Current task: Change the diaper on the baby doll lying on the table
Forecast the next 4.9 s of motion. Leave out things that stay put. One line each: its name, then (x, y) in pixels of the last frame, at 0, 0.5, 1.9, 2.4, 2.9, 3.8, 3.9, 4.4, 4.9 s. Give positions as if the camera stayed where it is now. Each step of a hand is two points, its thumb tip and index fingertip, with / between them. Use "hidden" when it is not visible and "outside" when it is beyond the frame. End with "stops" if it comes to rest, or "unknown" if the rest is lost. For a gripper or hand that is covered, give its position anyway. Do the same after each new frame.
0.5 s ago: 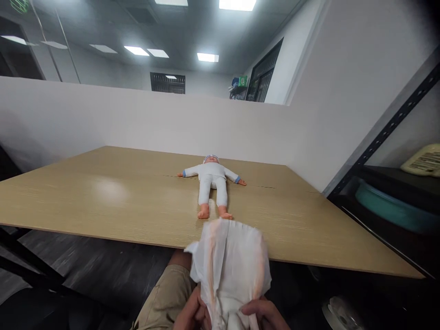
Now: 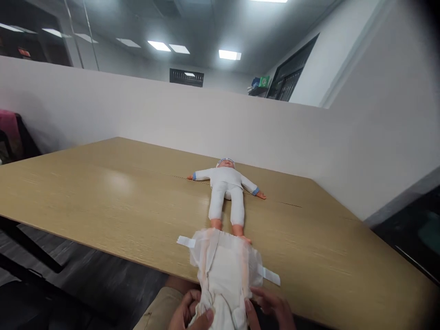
white diaper with orange print: (225, 284) (224, 271) (222, 214) (224, 210) (226, 206) (226, 206) (225, 208) (226, 199) (226, 184)
left hand: (209, 308)/(204, 305) (190, 288)/(199, 286) (240, 176)/(245, 169) (235, 182)/(246, 175) (211, 209)/(222, 201) (205, 207)/(217, 207) (212, 214)/(218, 205) (213, 197)/(215, 197) unknown

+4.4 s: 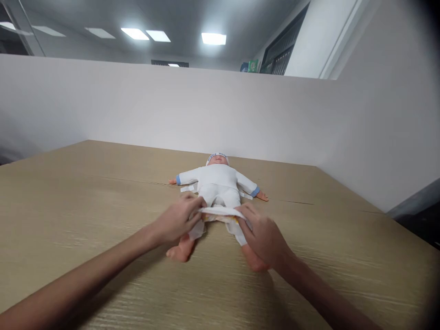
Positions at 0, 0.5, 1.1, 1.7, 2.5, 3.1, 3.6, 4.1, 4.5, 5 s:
white diaper with orange print: (220, 215) (219, 187) (218, 204) (219, 215) (220, 212) (212, 207) (212, 210) (214, 211) (213, 207) (216, 211)
right hand: (240, 216)/(232, 215) (230, 172)/(226, 176) (237, 192)/(237, 188) (250, 214)/(258, 218) (230, 196)/(229, 192) (218, 192)/(215, 189) (198, 195)/(199, 189) (207, 186)/(202, 179) (218, 189)/(208, 179) (227, 230)/(230, 236)

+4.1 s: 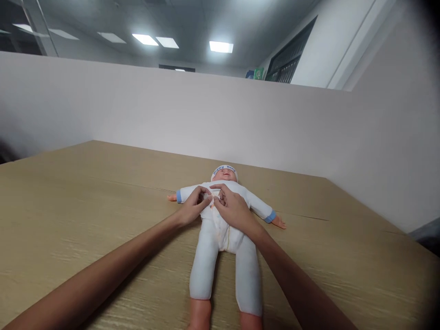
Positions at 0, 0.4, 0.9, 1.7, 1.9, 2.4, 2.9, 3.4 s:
left hand: (214, 193)/(209, 195) (207, 195)/(203, 196) (221, 251)/(213, 248) (225, 244)/(216, 243) (224, 243)/(214, 242) (222, 242)/(206, 226) (224, 240)/(213, 241) (222, 236)/(215, 236)
right hand: (216, 197)/(211, 189) (229, 202)/(219, 191) (240, 250)/(243, 257) (234, 253)/(231, 247) (232, 253)/(233, 249) (239, 243)/(247, 237) (239, 242)/(243, 241) (238, 243)/(239, 241)

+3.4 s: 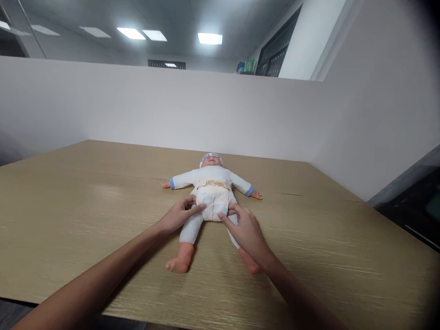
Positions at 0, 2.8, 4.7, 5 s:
baby doll in white outfit: (212, 184) outside outside outside
left hand: (207, 205)/(203, 208) outside outside unknown

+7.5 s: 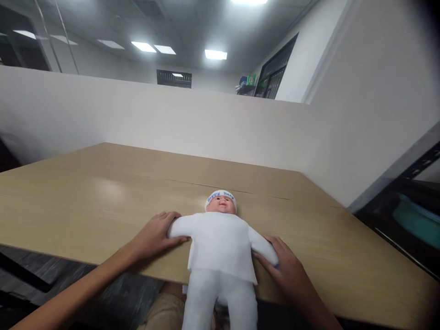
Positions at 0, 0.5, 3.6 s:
baby doll in white outfit: (221, 257) (218, 204) (216, 180)
left hand: (184, 236)/(182, 220) (193, 195)/(187, 190) (203, 325)/(198, 329)
right hand: (257, 249)/(257, 238) (242, 203)/(242, 198) (235, 329)/(231, 312)

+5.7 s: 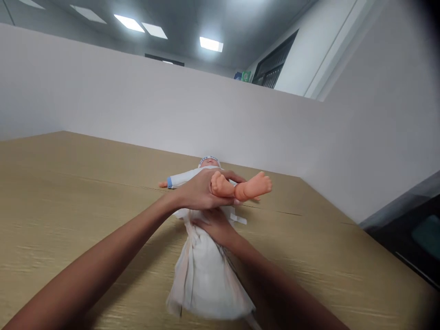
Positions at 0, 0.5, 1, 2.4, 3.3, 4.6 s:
baby doll in white outfit: (210, 185) (209, 186) (217, 193) (213, 204) stops
white diaper with orange print: (208, 261) (207, 245) (216, 259) (217, 213) (212, 224) (214, 232)
left hand: (240, 203)/(250, 187) (238, 206)/(247, 189) (217, 242)/(227, 222) (205, 199)/(199, 204) (200, 192)/(195, 196) (228, 220)/(230, 194)
right hand: (198, 213)/(197, 202) (214, 216)/(211, 208) (231, 228)/(228, 213) (239, 209)/(236, 218) (236, 209)/(233, 205) (228, 211)/(223, 205)

